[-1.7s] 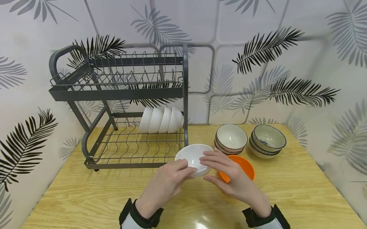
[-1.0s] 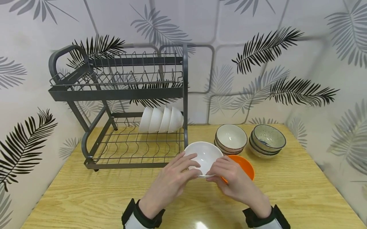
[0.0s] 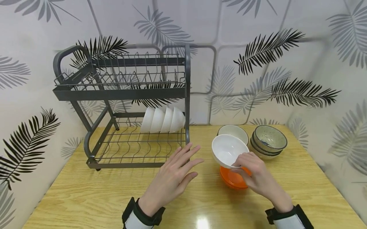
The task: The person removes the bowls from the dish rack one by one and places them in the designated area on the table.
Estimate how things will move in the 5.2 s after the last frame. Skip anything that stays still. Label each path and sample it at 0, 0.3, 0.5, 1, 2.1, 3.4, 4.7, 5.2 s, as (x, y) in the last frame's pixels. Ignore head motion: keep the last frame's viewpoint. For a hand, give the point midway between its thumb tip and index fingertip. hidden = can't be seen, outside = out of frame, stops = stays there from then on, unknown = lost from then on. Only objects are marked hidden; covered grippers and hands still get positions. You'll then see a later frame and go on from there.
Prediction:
white ceramic bowl: (230, 151) (243, 150) (252, 151) (272, 159) (278, 176) stops
left hand: (200, 162) (200, 162) (200, 161) (200, 161) (200, 162) (198, 160) (174, 145) (159, 131)
right hand: (230, 167) (241, 166) (248, 167) (266, 174) (274, 189) (259, 176) (236, 176) (235, 177)

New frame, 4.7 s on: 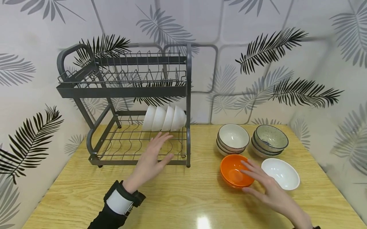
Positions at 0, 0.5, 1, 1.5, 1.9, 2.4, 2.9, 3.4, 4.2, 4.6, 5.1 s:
white ceramic bowl: (149, 119) (149, 119) (149, 119) (149, 119) (150, 117) (150, 118) (148, 118) (145, 116) (144, 113) (148, 114) (155, 120)
left hand: (175, 143) (160, 129) (151, 121) (151, 118) (153, 116) (151, 118) (147, 118) (143, 117) (142, 116) (147, 119) (154, 128)
right hand: (237, 175) (235, 175) (233, 176) (232, 177) (233, 177) (233, 177) (233, 178) (233, 177) (237, 171) (242, 164) (244, 162)

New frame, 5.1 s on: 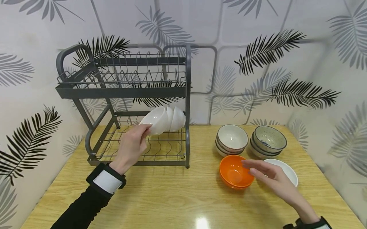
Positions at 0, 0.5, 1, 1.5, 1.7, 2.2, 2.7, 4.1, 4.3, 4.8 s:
white ceramic bowl: (154, 121) (165, 130) (189, 148) (206, 164) (210, 168) (214, 170) (235, 168) (279, 168) (279, 170) (279, 172)
left hand: (153, 128) (162, 142) (184, 161) (198, 175) (201, 179) (205, 181) (202, 171) (188, 161) stops
right hand: (243, 162) (241, 159) (229, 152) (221, 156) (218, 157) (220, 158) (238, 155) (283, 156) (282, 158) (282, 159)

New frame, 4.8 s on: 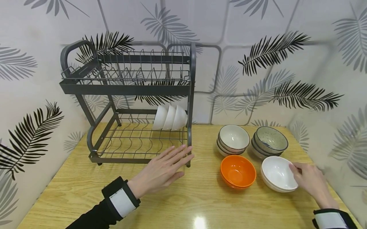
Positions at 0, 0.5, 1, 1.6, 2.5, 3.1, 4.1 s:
left hand: (189, 160) (185, 155) (174, 142) (163, 127) (159, 115) (162, 115) (157, 118)

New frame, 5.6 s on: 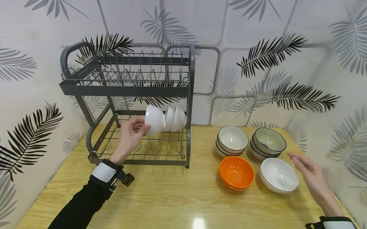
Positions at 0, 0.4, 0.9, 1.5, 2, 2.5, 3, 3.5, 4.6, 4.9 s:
white ceramic bowl: (155, 120) (161, 123) (173, 129) (192, 146) (204, 159) (211, 170) (215, 174) (217, 175) (268, 170) (276, 171)
left hand: (153, 123) (159, 130) (170, 140) (189, 159) (199, 172) (203, 181) (205, 184) (207, 184) (186, 155) (183, 153)
right hand: (281, 152) (282, 150) (266, 150) (245, 152) (229, 152) (224, 160) (220, 161) (223, 162) (272, 158) (280, 159)

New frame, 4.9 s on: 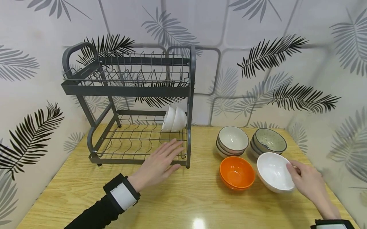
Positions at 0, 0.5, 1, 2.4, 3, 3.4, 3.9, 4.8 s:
white ceramic bowl: (276, 171) (284, 173) (280, 173) stops
white ceramic bowl: (169, 119) (169, 119) (169, 119) (170, 118) (170, 119) (168, 118) (163, 120) (170, 129)
left hand: (184, 153) (179, 150) (178, 141) (173, 122) (169, 123) (166, 123) (162, 125) (167, 141)
right hand: (281, 159) (289, 162) (288, 163) (275, 160) (271, 159) (269, 158) (265, 156) (240, 154)

